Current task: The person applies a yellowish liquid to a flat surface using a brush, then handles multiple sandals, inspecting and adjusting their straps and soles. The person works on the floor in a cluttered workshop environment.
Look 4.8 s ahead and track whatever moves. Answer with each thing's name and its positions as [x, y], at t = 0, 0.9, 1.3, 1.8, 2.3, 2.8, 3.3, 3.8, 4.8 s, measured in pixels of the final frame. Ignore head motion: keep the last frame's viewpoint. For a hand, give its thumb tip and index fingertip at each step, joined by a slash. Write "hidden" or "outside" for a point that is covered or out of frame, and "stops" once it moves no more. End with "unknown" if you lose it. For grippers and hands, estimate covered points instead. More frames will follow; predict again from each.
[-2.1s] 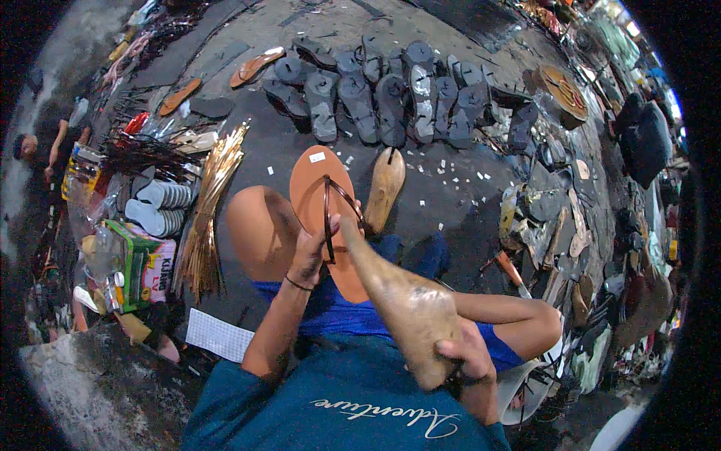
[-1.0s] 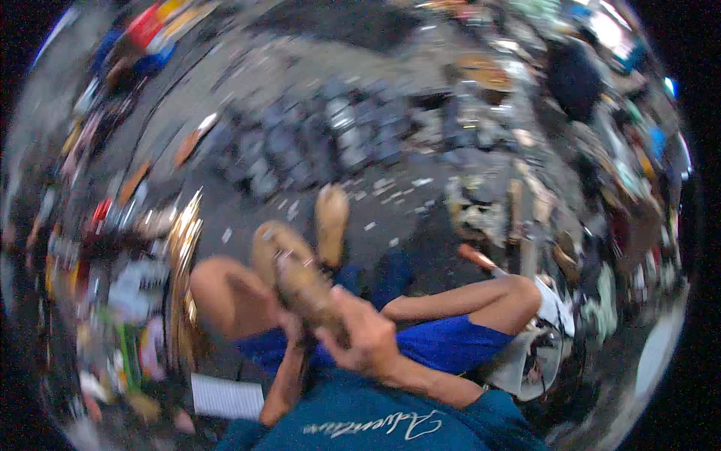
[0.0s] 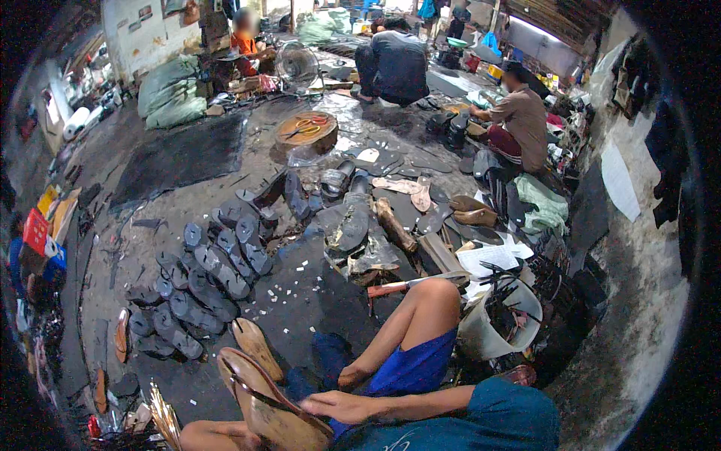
tan flip-flop with dark sole: [259, 408] [272, 391] [310, 401] [279, 403] [299, 399] [302, 398] [252, 378] [265, 384] [188, 406]
wooden shoe last: [273, 406] [300, 394] [338, 399] [316, 400] [322, 415] [303, 395] [282, 371] [284, 312] [284, 312]
left hand: [234, 419]/[210, 408] [280, 418]/[255, 401] [318, 430]/[320, 420] [318, 445]/[311, 428] [312, 444]/[296, 426] [311, 441]/[305, 429] [222, 375]/[236, 354] [230, 384]/[254, 360] [206, 326]/[200, 331]
right hand: [304, 417]/[295, 405] [317, 407]/[294, 401] [347, 396]/[325, 397] [372, 421]/[315, 411] [314, 437]/[312, 391] [321, 433]/[317, 390] [301, 391]/[297, 364] [264, 342]/[248, 327] [249, 330]/[250, 326]

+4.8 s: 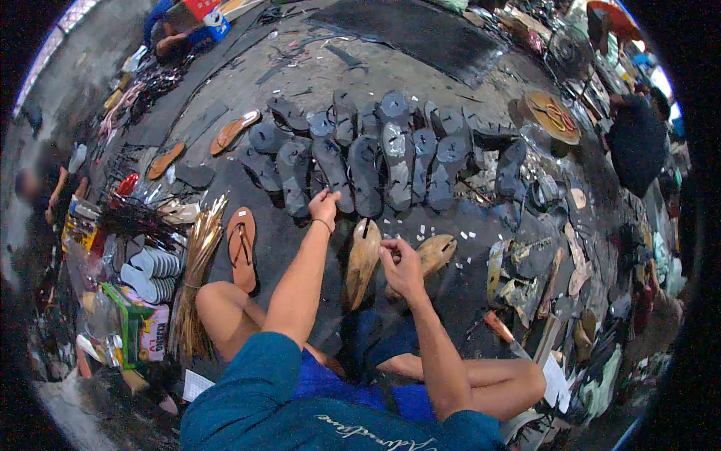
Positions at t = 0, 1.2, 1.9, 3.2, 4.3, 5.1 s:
tan flip-flop with dark sole: [332, 175] [347, 438] [334, 364] [347, 314] [348, 383] [380, 375]
wooden shoe last: [362, 263] [362, 263] [386, 275] [330, 320] [323, 393] [399, 392]
left hand: [335, 194]/[323, 191] [339, 444]/[336, 433] [337, 361]/[351, 334] [333, 352]/[335, 301] [303, 433]/[316, 382] [346, 375]/[348, 369]
right hand: [382, 248]/[384, 244] outside/[361, 431] [396, 289]/[394, 274] [351, 367]/[367, 332] [363, 416]/[344, 415] [418, 414]/[391, 367]

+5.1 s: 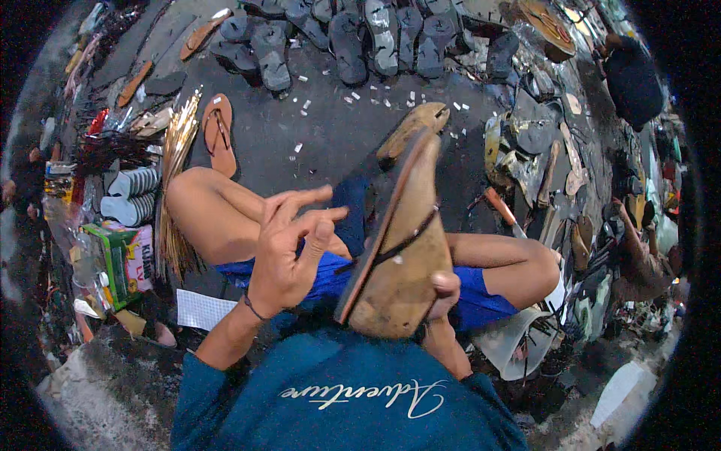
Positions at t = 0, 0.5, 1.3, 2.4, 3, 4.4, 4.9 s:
tan flip-flop with dark sole: [381, 231] [394, 263] [362, 234] [198, 132] hidden [199, 147] [199, 147]
tan flip-flop with dark sole: [237, 59] [237, 59] [237, 59] [237, 59] [237, 59] hidden [341, 240]
wooden shoe last: [410, 127] [410, 127] [410, 127] [410, 127] [410, 127] [410, 127] [422, 136]
wooden shoe last: [408, 248] [428, 283] hidden [339, 119] [341, 128] stops
left hand: [339, 232]/[339, 230] [356, 306]/[349, 325] [333, 285]/[328, 252] [205, 113]/[205, 110] [223, 65]/[218, 67] [295, 288]/[300, 266] [308, 251]/[310, 225]
right hand: [433, 283]/[391, 230] [455, 321]/[413, 270] [339, 282]/[375, 236] [335, 154]/[349, 131] [369, 142]/[379, 128] [336, 285]/[338, 261] [382, 148]/[418, 149]

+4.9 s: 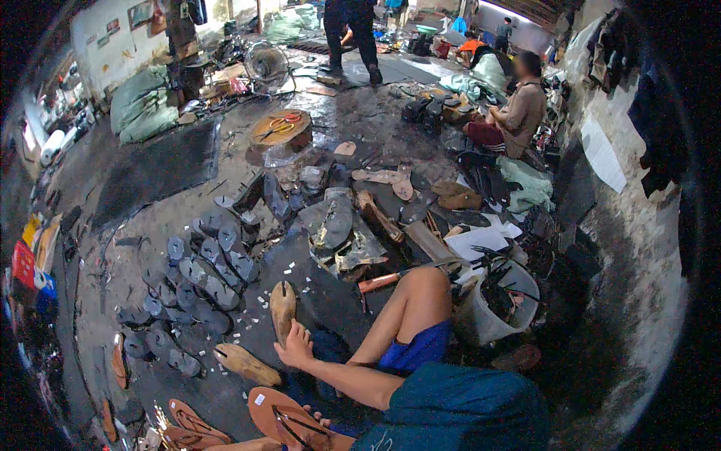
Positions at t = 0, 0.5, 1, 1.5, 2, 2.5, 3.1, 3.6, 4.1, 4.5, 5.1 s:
tan flip-flop with dark sole: [295, 423] [230, 399] [243, 419] [236, 390] [257, 417] [248, 416] [290, 400] [264, 405] [299, 405] [248, 398] [254, 403]
wooden shoe last: [284, 312] [298, 405] [252, 413] [249, 388] [274, 417] [259, 424] [321, 402] [300, 403] [284, 397] [273, 393] [272, 396]
left hand: [288, 443]/[276, 430] [221, 401]/[228, 387] [232, 431]/[248, 395] [245, 409]/[241, 382] [273, 431]/[271, 413] [284, 435]/[288, 423] [303, 439]/[313, 430] [301, 441]/[299, 428] [323, 440]/[306, 431] [236, 412]/[245, 387] [224, 405]/[235, 378]
right hand: [273, 346]/[291, 322] [328, 412]/[313, 397] [289, 433]/[270, 401] [295, 426]/[268, 380] [299, 422]/[292, 424] [300, 434]/[285, 430] [352, 411]/[313, 402] [331, 424]/[292, 395] [320, 439]/[312, 397] [287, 407]/[278, 381] [288, 408]/[279, 380]

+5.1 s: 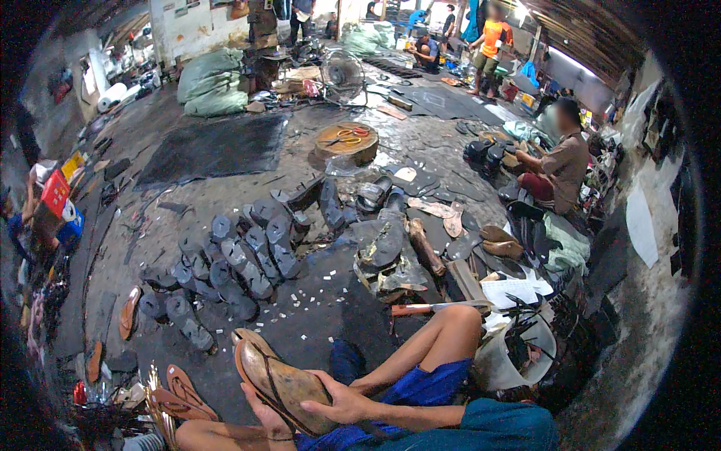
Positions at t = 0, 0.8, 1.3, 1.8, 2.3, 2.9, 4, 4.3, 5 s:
tan flip-flop with dark sole: [268, 391] [254, 384] [221, 404] outside stops
tan flip-flop with dark sole: [247, 268] [247, 268] [247, 268] [247, 268] [232, 259] [285, 411] [279, 421] [290, 418] [249, 415]
wooden shoe last: [287, 389] [319, 344] [290, 331] [290, 331] [290, 331] [290, 331] [290, 331] [295, 319] [269, 419]
left hand: [240, 385]/[259, 363] [219, 375]/[253, 354] [229, 437]/[217, 427] outside [167, 389]/[145, 376] [284, 418]/[268, 408] [281, 425]/[266, 418] [292, 426]/[289, 402] [226, 422]/[243, 396]
right hand: [305, 405]/[302, 376] [321, 362]/[324, 342] [233, 351]/[225, 338] [221, 328]/[224, 321] [246, 273]/[249, 269] [290, 409]/[290, 396] [291, 379]/[287, 364] [301, 348]/[296, 319] [315, 436]/[298, 408]

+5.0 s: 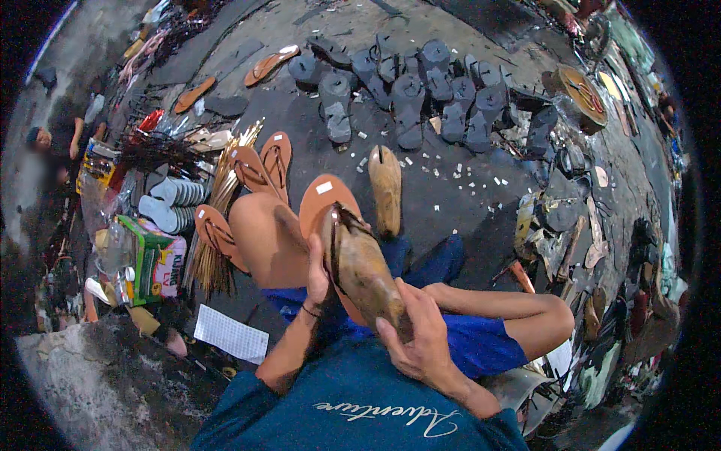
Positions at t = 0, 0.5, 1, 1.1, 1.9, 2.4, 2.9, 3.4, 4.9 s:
tan flip-flop with dark sole: [336, 242] [319, 272] [330, 214] [337, 210] [395, 295] [389, 259] [426, 308] [456, 291] [376, 243]
wooden shoe last: [364, 271] [333, 274] [345, 216] [348, 209] [372, 305] [400, 275] [441, 335] [469, 331] [424, 233]
left hand: [307, 234]/[347, 219] [289, 274]/[336, 250] [326, 232]/[339, 209] [355, 235]/[341, 206] [326, 368]/[364, 276] [413, 374]/[369, 243] [393, 335]/[386, 351] [385, 344]/[389, 326] [354, 197]/[399, 191]
right hand: [386, 324]/[402, 284] [356, 322]/[367, 284] [357, 270]/[379, 232] [359, 268]/[382, 226] [404, 331]/[382, 338] [427, 335]/[399, 275] [485, 347]/[446, 306] [472, 360]/[442, 291] [414, 195]/[418, 165]

